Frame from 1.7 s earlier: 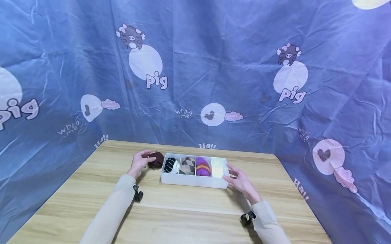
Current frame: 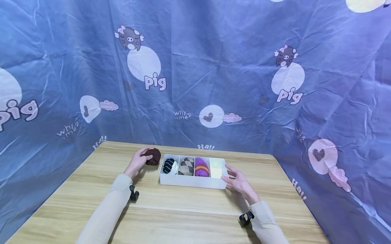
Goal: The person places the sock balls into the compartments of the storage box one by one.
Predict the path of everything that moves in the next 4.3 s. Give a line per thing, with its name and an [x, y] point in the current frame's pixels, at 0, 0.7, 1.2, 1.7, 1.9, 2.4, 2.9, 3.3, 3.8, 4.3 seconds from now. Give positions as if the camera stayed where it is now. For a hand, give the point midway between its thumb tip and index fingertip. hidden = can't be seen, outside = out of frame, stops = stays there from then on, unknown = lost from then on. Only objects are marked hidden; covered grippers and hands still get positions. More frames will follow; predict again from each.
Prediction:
dark brown sock ball: [153, 157] [161, 151] [173, 152] [186, 155] [190, 155] [199, 157] [208, 158] [213, 162] [217, 169] [216, 172]
left hand: [154, 152] [162, 147] [174, 148] [188, 150] [192, 151] [201, 153] [210, 155] [215, 158] [219, 164] [215, 164]

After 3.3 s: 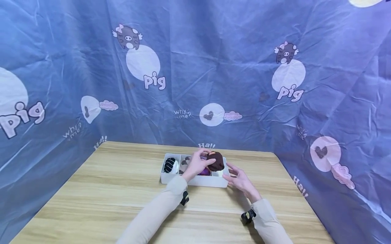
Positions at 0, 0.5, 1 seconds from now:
dark brown sock ball: [215, 161] [220, 168] [219, 171]

